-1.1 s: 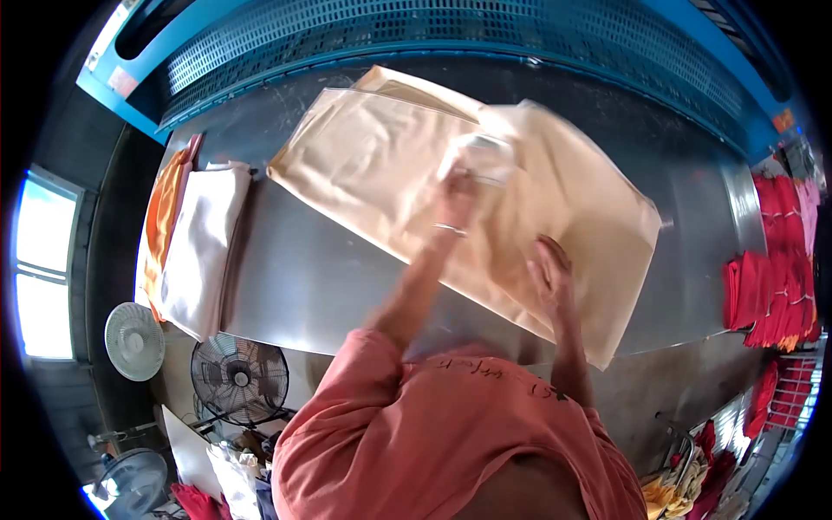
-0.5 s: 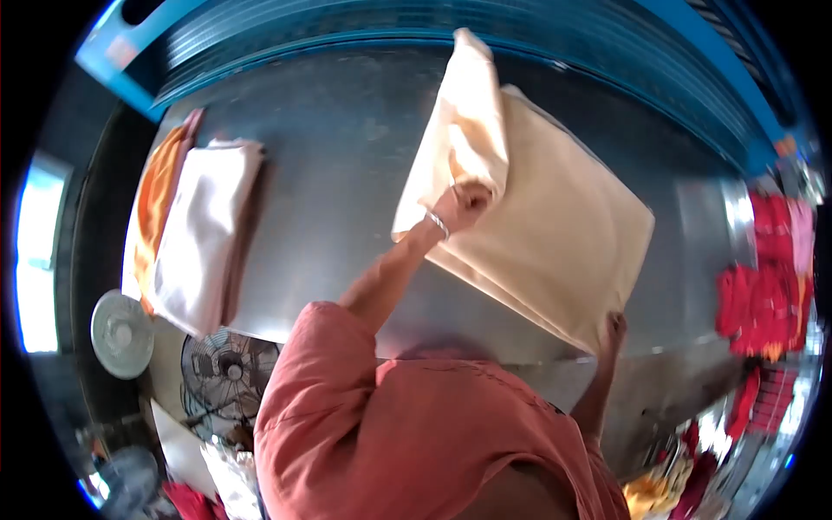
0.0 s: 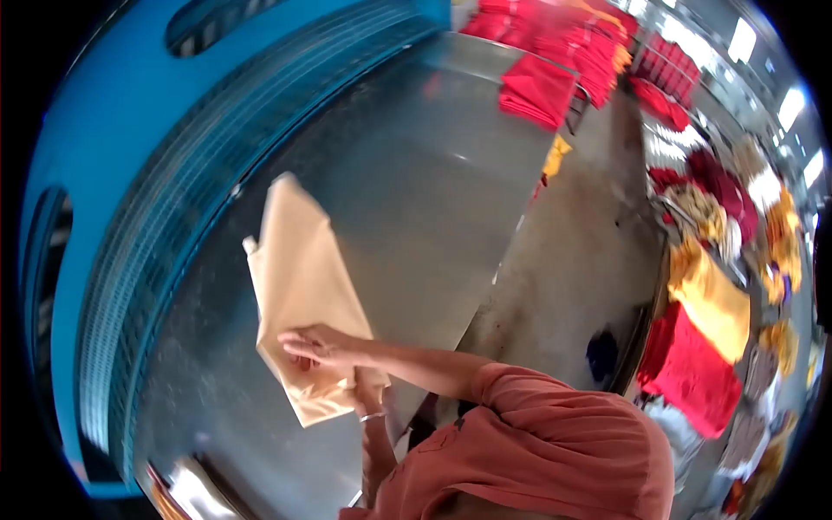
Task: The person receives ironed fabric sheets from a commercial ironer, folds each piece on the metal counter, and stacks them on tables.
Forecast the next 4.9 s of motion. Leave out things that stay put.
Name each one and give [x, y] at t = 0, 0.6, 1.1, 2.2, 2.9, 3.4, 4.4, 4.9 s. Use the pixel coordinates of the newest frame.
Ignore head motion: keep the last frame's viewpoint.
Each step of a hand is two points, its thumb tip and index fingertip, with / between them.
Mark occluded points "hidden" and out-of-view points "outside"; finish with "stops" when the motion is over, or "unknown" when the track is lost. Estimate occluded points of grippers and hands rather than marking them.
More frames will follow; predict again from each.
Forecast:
cream fabric sheet: [308, 305] [306, 335] [470, 248] [519, 51] [548, 22] [531, 59] stops
folded red cloth: [537, 91] [537, 91] [537, 91] [537, 91] [533, 92] [526, 112] [521, 87] [521, 87]
golden scalloped tablecloth: hidden hidden hidden [464, 47] [464, 47] [464, 47] [393, 87] [434, 85]
left hand: [371, 375]/[360, 366] [314, 399]/[312, 401] [453, 299]/[440, 287] [517, 64]/[502, 57] [570, 110]/[564, 98] [516, 114]/[523, 105] [423, 140]/[419, 133] [444, 215]/[436, 207]
right hand: [297, 335]/[290, 327] [339, 337]/[343, 342] [512, 238]/[504, 243] [546, 37]/[540, 36] [551, 12]/[552, 14] [543, 75]/[541, 78] [487, 89]/[479, 97] [509, 27]/[504, 28]

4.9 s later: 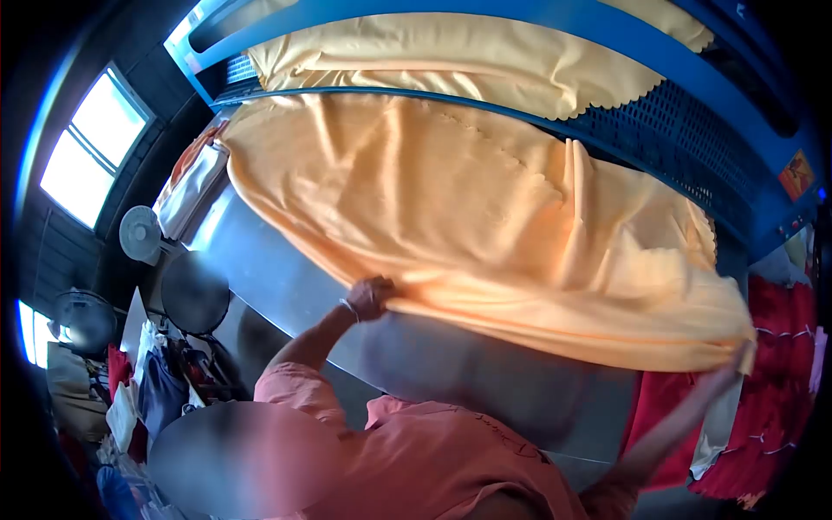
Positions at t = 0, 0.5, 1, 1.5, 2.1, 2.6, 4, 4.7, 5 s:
golden scalloped tablecloth: [468, 227] [588, 308] [316, 202] [340, 195] [398, 299] [392, 301] [404, 411] outside outside
left hand: [392, 306]/[400, 295] [470, 362]/[486, 352] [272, 130]/[271, 127] [276, 165]/[280, 165] [354, 296]/[363, 276] [305, 228]/[323, 216] [414, 316]/[441, 312] outside outside
right hand: [744, 342]/[743, 334] [693, 256]/[698, 257] [431, 262]/[442, 251] [480, 374]/[498, 373] [469, 408]/[472, 402] [503, 439]/[506, 410] [464, 448]/[469, 442] unknown

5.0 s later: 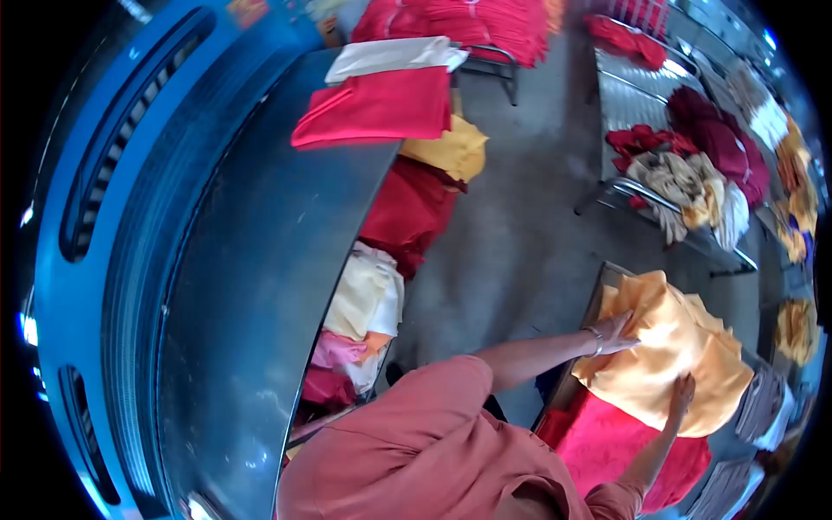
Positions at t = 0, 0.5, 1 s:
golden scalloped tablecloth: [667, 354] [640, 344] [640, 344]
left hand: [634, 343]/[629, 309] [315, 308]/[314, 297] [266, 316]/[255, 303]
right hand: [678, 379]/[689, 373] [431, 229]/[432, 207] [361, 136]/[360, 119]

